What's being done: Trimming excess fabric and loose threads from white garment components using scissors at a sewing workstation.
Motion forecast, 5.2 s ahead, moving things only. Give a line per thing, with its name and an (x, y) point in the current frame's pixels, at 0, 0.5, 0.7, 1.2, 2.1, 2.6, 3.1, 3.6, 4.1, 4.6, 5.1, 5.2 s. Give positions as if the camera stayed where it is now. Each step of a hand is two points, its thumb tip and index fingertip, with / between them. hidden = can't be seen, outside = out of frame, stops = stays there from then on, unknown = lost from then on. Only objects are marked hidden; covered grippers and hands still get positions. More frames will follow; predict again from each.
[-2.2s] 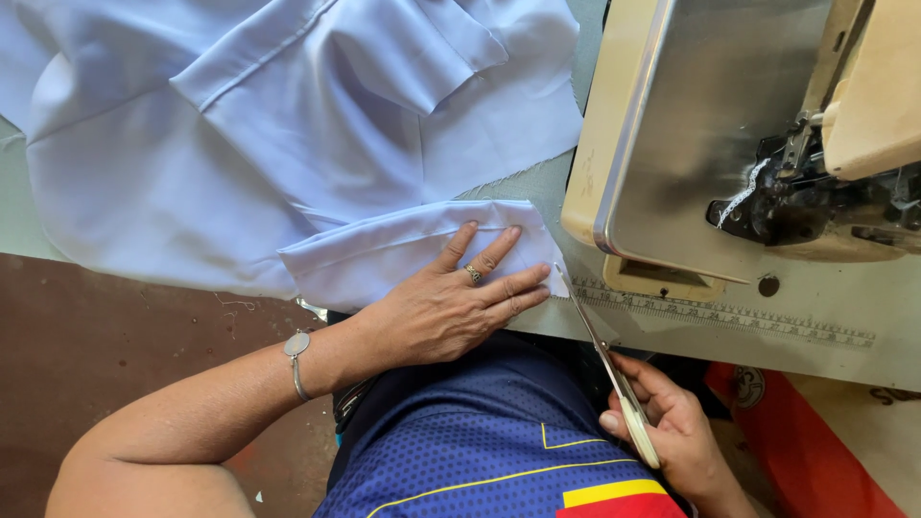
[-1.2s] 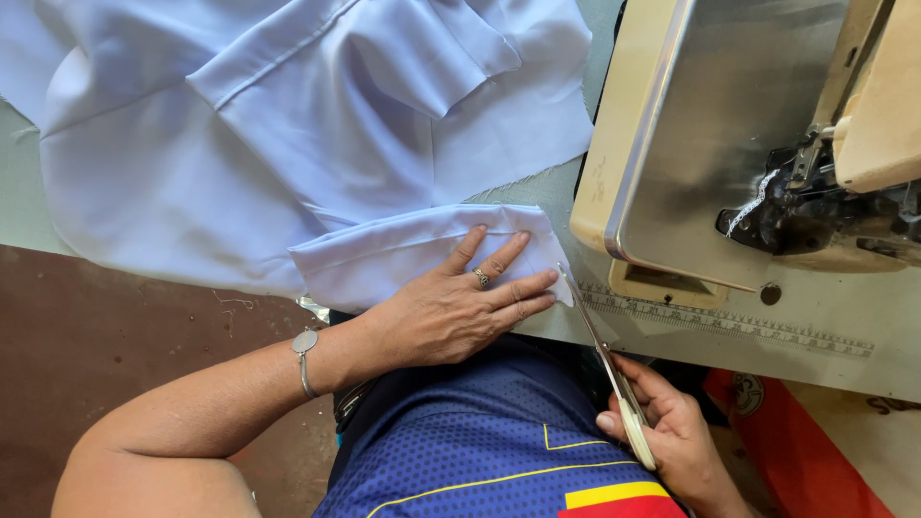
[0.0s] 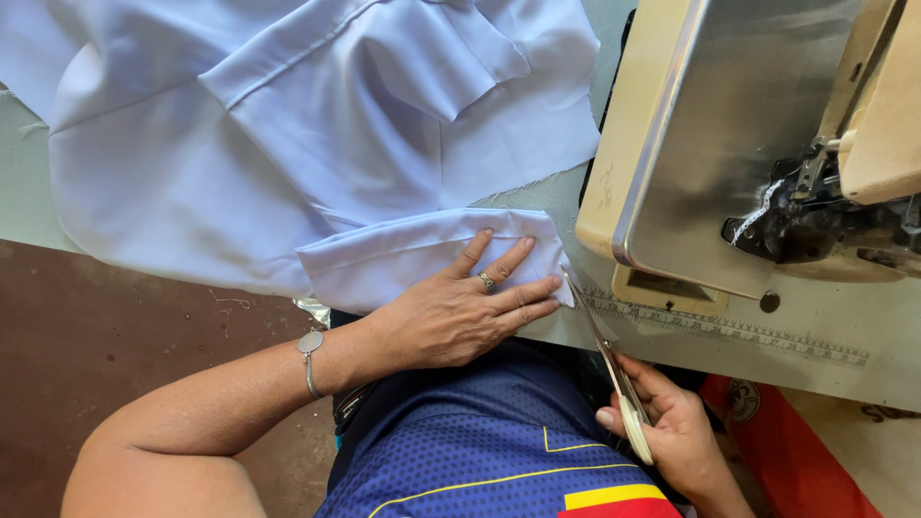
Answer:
metal scissors with cream handles: (613, 371) (611, 364) (614, 363) (606, 349) (610, 348) (603, 336) (602, 337) (596, 334) (596, 332) (600, 340) (604, 353) (607, 356)
white hemmed sleeve piece: (432, 258) (432, 258) (432, 258) (432, 258) (432, 258) (432, 258) (432, 258) (432, 258) (432, 258) (454, 282) (458, 296) (459, 298)
left hand: (506, 330)/(553, 301) (504, 330)/(554, 303) (506, 329)/(554, 302) (503, 329)/(552, 304) (502, 331)/(553, 303) (510, 328)/(545, 297) (504, 325)/(545, 297) (503, 326)/(544, 299) (512, 309)/(531, 293) (534, 250)/(530, 223) (546, 270)/(562, 252) (536, 260)/(551, 255)
right hand: (600, 418)/(611, 357) (593, 407)/(602, 344) (599, 414)/(610, 349) (589, 396)/(598, 330) (593, 394)/(601, 333) (591, 382)/(597, 322) (586, 383)/(594, 322) (578, 374)/(587, 315) (578, 373)/(584, 313) (581, 389)/(594, 323) (586, 403)/(600, 335) (590, 408)/(612, 340)

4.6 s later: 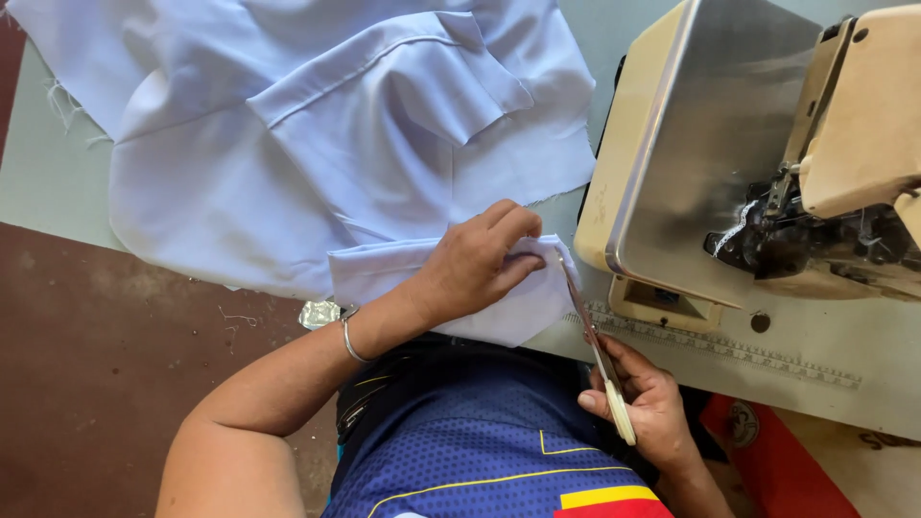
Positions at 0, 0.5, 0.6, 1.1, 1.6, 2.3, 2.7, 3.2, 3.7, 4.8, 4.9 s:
metal scissors with cream handles: (599, 353) (603, 365) (605, 369) (601, 378) (597, 370) (596, 367) (598, 370) (603, 366) (592, 381) (587, 324) (588, 328)
white hemmed sleeve piece: (460, 291) (464, 303) (464, 305) (464, 301) (467, 304) (473, 318) (474, 318) (472, 323) (472, 331) stops
left hand: (535, 260)/(532, 235) (546, 279)/(561, 262) (537, 269)/(551, 264) (541, 278)/(549, 275) (547, 282)/(552, 277) (572, 303)/(541, 308) (558, 299)/(555, 298) (556, 299)/(560, 301) (548, 317)/(541, 322) stops
right hand: (580, 399)/(592, 337) (585, 414)/(599, 348) (589, 420)/(610, 354) (584, 432)/(607, 361) (576, 420)/(601, 351) (571, 412)/(597, 340) (590, 412)/(596, 354) (584, 409)/(605, 352) (571, 420)/(576, 370) (583, 349)/(574, 326) (572, 366)/(577, 334)

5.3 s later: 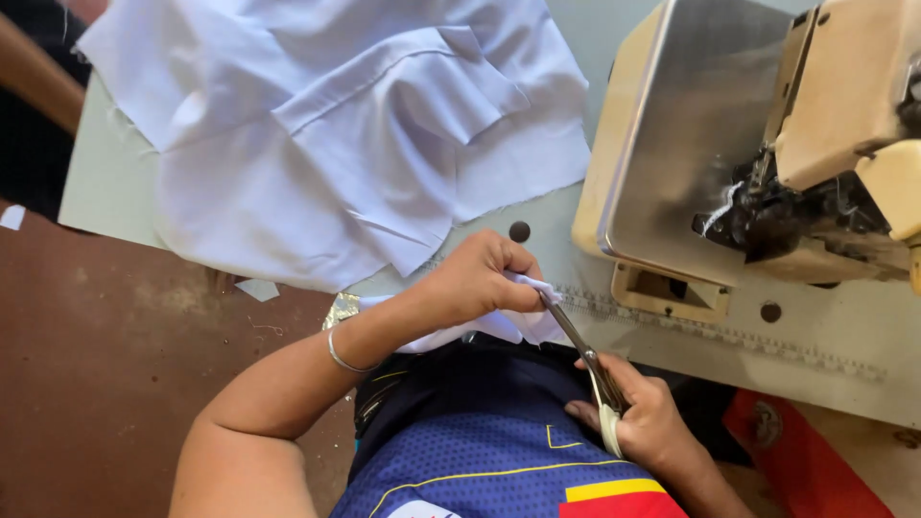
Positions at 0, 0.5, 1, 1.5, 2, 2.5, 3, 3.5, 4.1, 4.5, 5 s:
metal scissors with cream handles: (594, 371) (601, 372) (596, 368) (624, 364) (632, 294) (636, 312) (626, 362) (606, 358) (604, 359) (607, 363) (598, 365)
white hemmed sleeve piece: (482, 327) (488, 334) (486, 338) (479, 324) (476, 319) (460, 312) (464, 308) (469, 318) (471, 321) stops
left hand: (546, 307)/(531, 310) (563, 320)/(527, 323) (553, 325)/(548, 325) (541, 311)/(544, 307) (536, 303)/(555, 260) (532, 292)/(541, 280) (535, 284)/(544, 273) (550, 304)/(554, 296) (549, 307)/(554, 302) (553, 291)/(533, 301) (546, 306)/(531, 309)
right hand: (569, 413)/(580, 368) (575, 414)/(585, 365) (568, 411)/(580, 362) (586, 403)/(596, 349) (565, 327)/(593, 268) (595, 348)/(619, 281) (609, 411)/(619, 345) (584, 405)/(595, 335) (585, 402)/(584, 349) (583, 404)/(584, 354) (575, 409)/(577, 359)

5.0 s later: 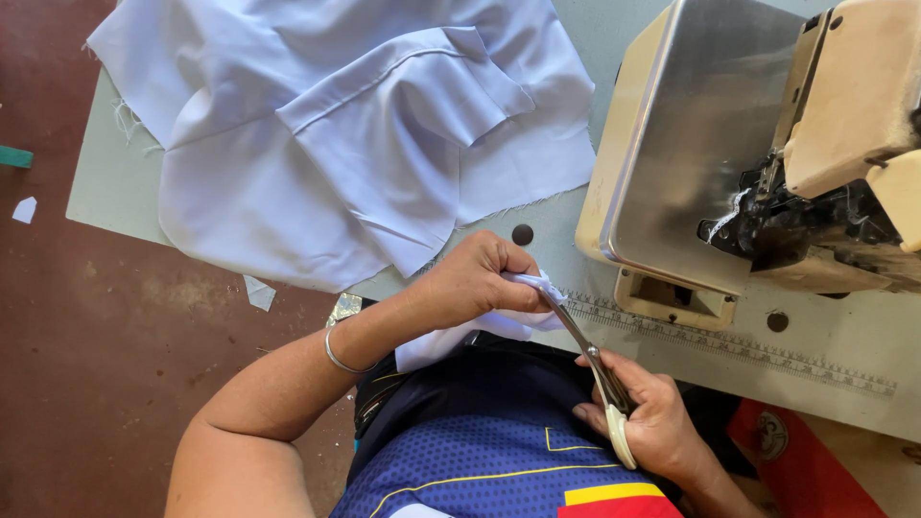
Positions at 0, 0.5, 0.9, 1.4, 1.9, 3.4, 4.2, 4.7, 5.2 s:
metal scissors with cream handles: (599, 370) (592, 369) (591, 368) (590, 370) (785, 467) (899, 374) stops
white hemmed sleeve piece: (475, 325) (472, 327) (472, 325) (472, 330) (464, 313) (628, 254) (628, 254) (637, 233) (654, 218)
left hand: (547, 308)/(532, 311) (549, 314)/(545, 312) (544, 315)/(550, 312) (545, 327)/(559, 319) (520, 292)/(540, 270) (731, 278)/(755, 304) (770, 278)/(757, 300) (762, 289)/(773, 280) (768, 292)/(779, 255)
right hand: (575, 413)/(579, 363) (564, 414)/(568, 357) (567, 414)/(572, 359) (563, 415)/(568, 356) (745, 480)/(772, 421) (714, 300)/(693, 301) (695, 303)/(673, 325) (715, 290)/(692, 332) (742, 267)/(714, 292)

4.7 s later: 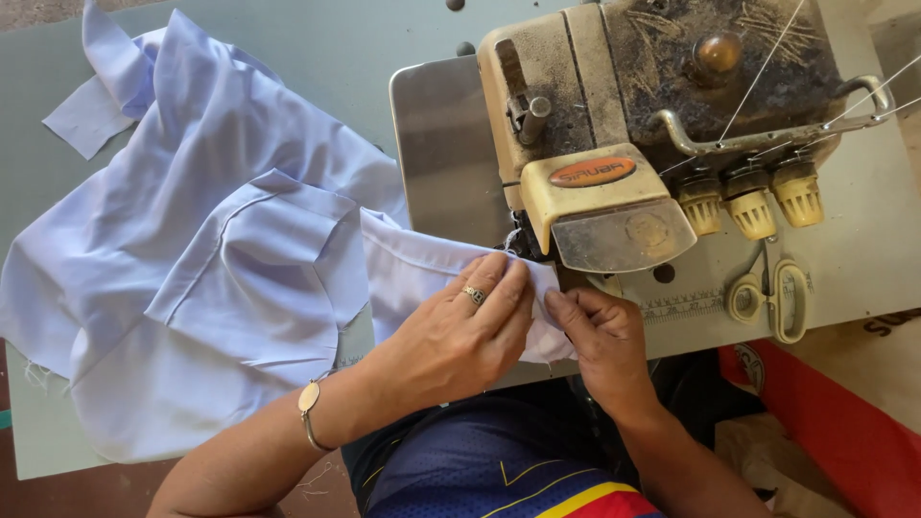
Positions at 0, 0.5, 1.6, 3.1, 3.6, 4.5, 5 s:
white hemmed sleeve piece: (439, 288) (439, 274) (438, 269) (439, 258) (437, 247) (438, 206) (430, 183)
left hand: (521, 306)/(537, 288) (539, 300)/(536, 263) (537, 295)/(531, 255) (546, 286)/(518, 259) (539, 302)/(515, 236) (518, 285)/(489, 188) (515, 251)/(478, 159)
right hand: (555, 291)/(559, 335) (551, 268)/(544, 298) (551, 264)/(550, 264) (542, 335)/(541, 348) (545, 331)/(542, 350) (551, 286)/(570, 308) (558, 277)/(575, 280)

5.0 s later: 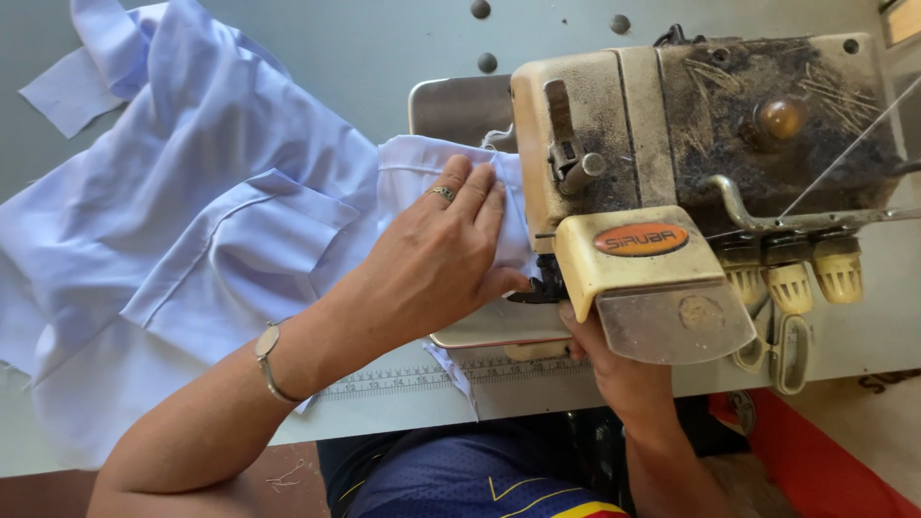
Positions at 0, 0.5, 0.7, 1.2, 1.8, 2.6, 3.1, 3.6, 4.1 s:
white hemmed sleeve piece: (242, 259) (242, 259) (275, 269) (242, 377) (446, 392) (449, 335) (448, 316) (450, 307) (439, 290)
left hand: (528, 283)/(499, 184) (307, 112)/(283, 121) (290, 170)/(247, 173) (304, 296)/(295, 265) (507, 379)/(518, 382) (534, 326)/(549, 320) (533, 307)/(551, 290) (527, 295)/(539, 286) (561, 343)/(534, 291)
right hand: (566, 310)/(585, 314) (536, 381)/(534, 369) (475, 385)/(485, 341) (456, 442)/(438, 424) (533, 351)/(514, 371) (567, 302)/(572, 299) (564, 329)/(564, 302) (556, 329)/(556, 312) (548, 351)/(546, 320)

